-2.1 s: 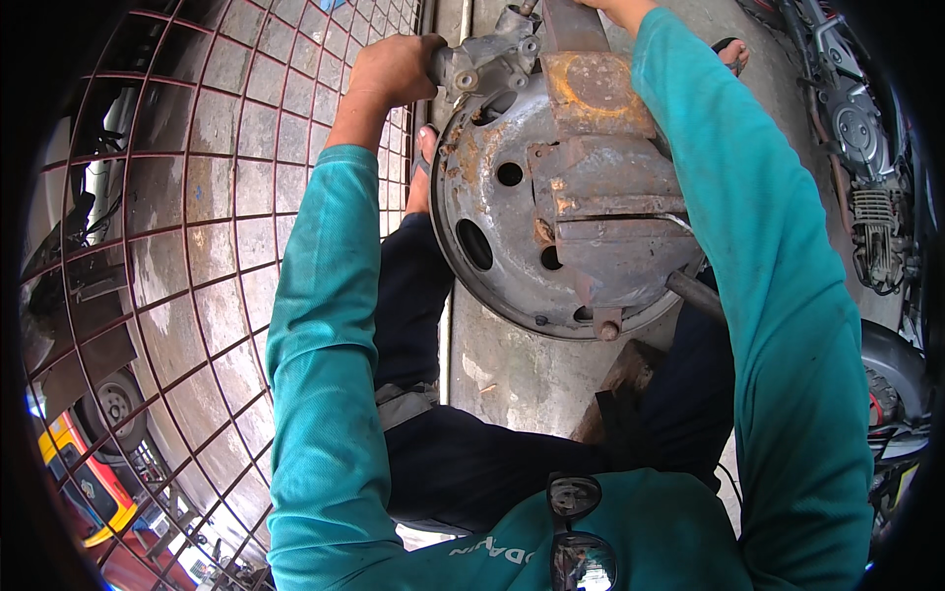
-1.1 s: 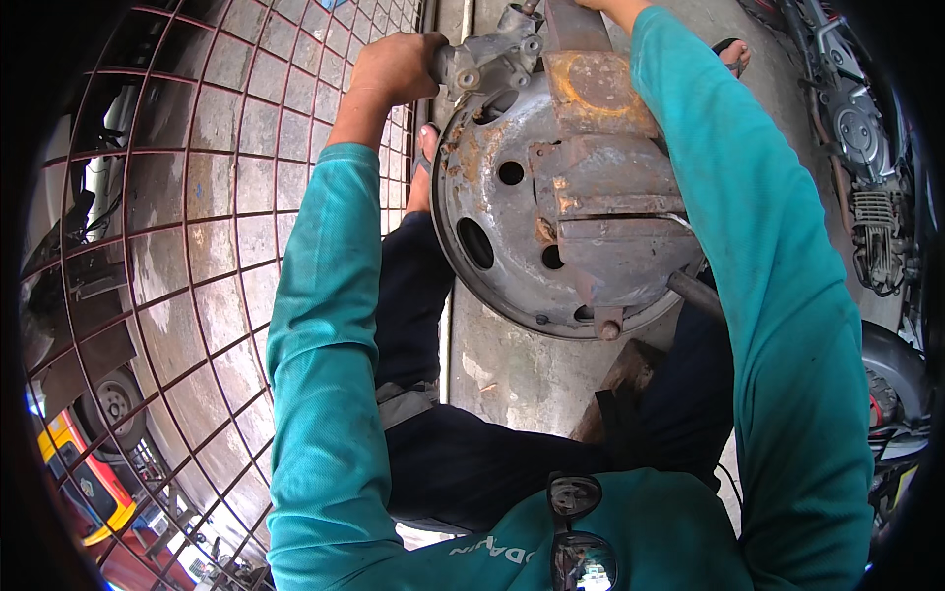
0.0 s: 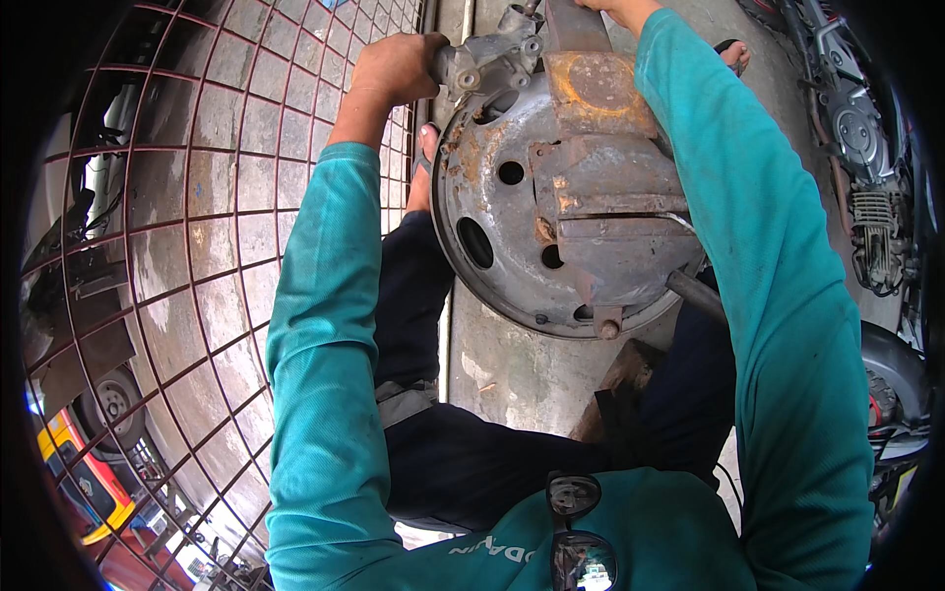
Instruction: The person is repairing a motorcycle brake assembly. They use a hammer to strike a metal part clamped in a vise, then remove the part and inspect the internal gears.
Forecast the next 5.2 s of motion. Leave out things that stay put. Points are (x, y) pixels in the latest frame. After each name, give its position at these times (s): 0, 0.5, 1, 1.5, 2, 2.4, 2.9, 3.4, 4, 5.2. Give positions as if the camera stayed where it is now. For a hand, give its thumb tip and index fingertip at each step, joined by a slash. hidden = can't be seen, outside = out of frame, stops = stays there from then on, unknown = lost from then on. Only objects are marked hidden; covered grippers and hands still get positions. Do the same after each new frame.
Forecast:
gray cast-metal gear housing with shaft: (490, 61) (495, 58) (498, 58) (487, 65) (480, 121) (469, 129) (473, 106) (475, 114) (474, 107) (463, 118)
ball-peen hammer with metal handle: (703, 295) (703, 295) (703, 295) (703, 295) (703, 295) (703, 295) (703, 295) (703, 295) (711, 315) (711, 119)
left hand: (431, 76)/(449, 43) (427, 81)/(448, 41) (429, 77)/(448, 42) (413, 94)/(428, 58) (386, 133)/(393, 115) (392, 154)/(383, 90) (445, 67)/(395, 50) (453, 25)/(420, 29) (436, 31)/(424, 42) (430, 30)/(419, 46)
right hand: outside outside outside outside (571, 47)/(592, 45) (579, 65)/(595, 75) (597, 71)/(612, 82) (737, 175)/(743, 164) (720, 327)/(734, 307) (751, 181)/(755, 156)

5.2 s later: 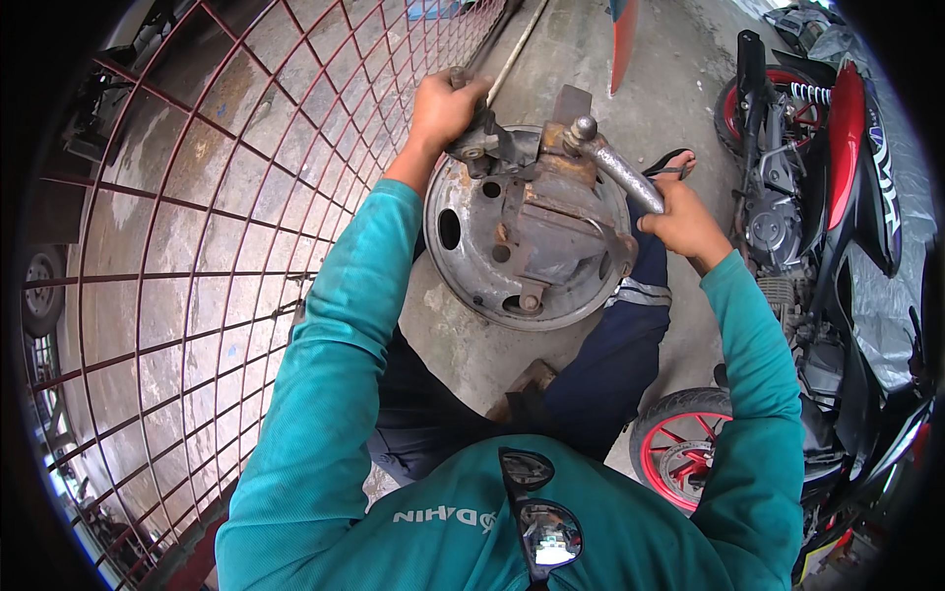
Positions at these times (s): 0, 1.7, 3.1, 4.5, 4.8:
gray cast-metal gear housing with shaft: (480, 142) (477, 150) (479, 141) (487, 121) (481, 113)
ball-peen hammer with metal handle: (623, 173) (665, 103) (665, 160) (909, 192) (710, 364)
left hand: (490, 82)/(475, 87) (486, 84)/(474, 88) (483, 80)/(475, 90) (449, 50)/(456, 63) (403, 58)/(421, 65)
right hand: (647, 222)/(656, 211) (692, 181)/(701, 153) (672, 220)/(686, 211) (833, 225)/(843, 220) (674, 383)/(685, 388)

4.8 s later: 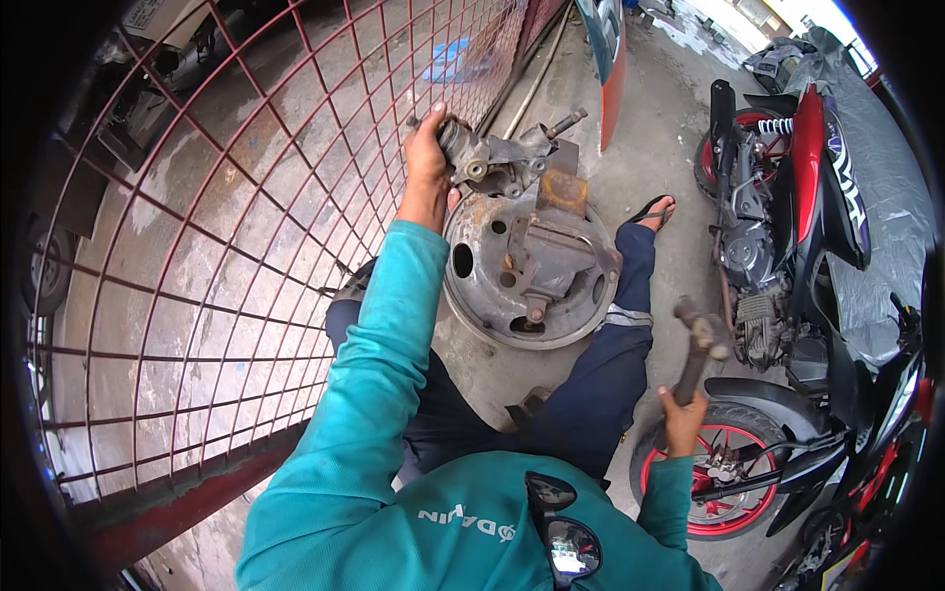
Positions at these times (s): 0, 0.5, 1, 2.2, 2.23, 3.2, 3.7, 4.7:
gray cast-metal gear housing with shaft: (496, 157) (497, 169) (483, 162) (506, 166) (507, 166) (518, 169) stops
ball-peen hammer with metal handle: (695, 363) (601, 339) stops
left hand: (440, 108)/(452, 115) (411, 152)/(444, 153) (418, 144)/(443, 148) (473, 139)/(470, 145) (477, 142)/(471, 145) (486, 187)/(491, 167) (485, 184)/(491, 168) (483, 180)/(488, 170)
right hand: (665, 387)/(675, 393) (604, 357)/(621, 346) (660, 277)/(668, 272) (558, 133)/(559, 133) stops

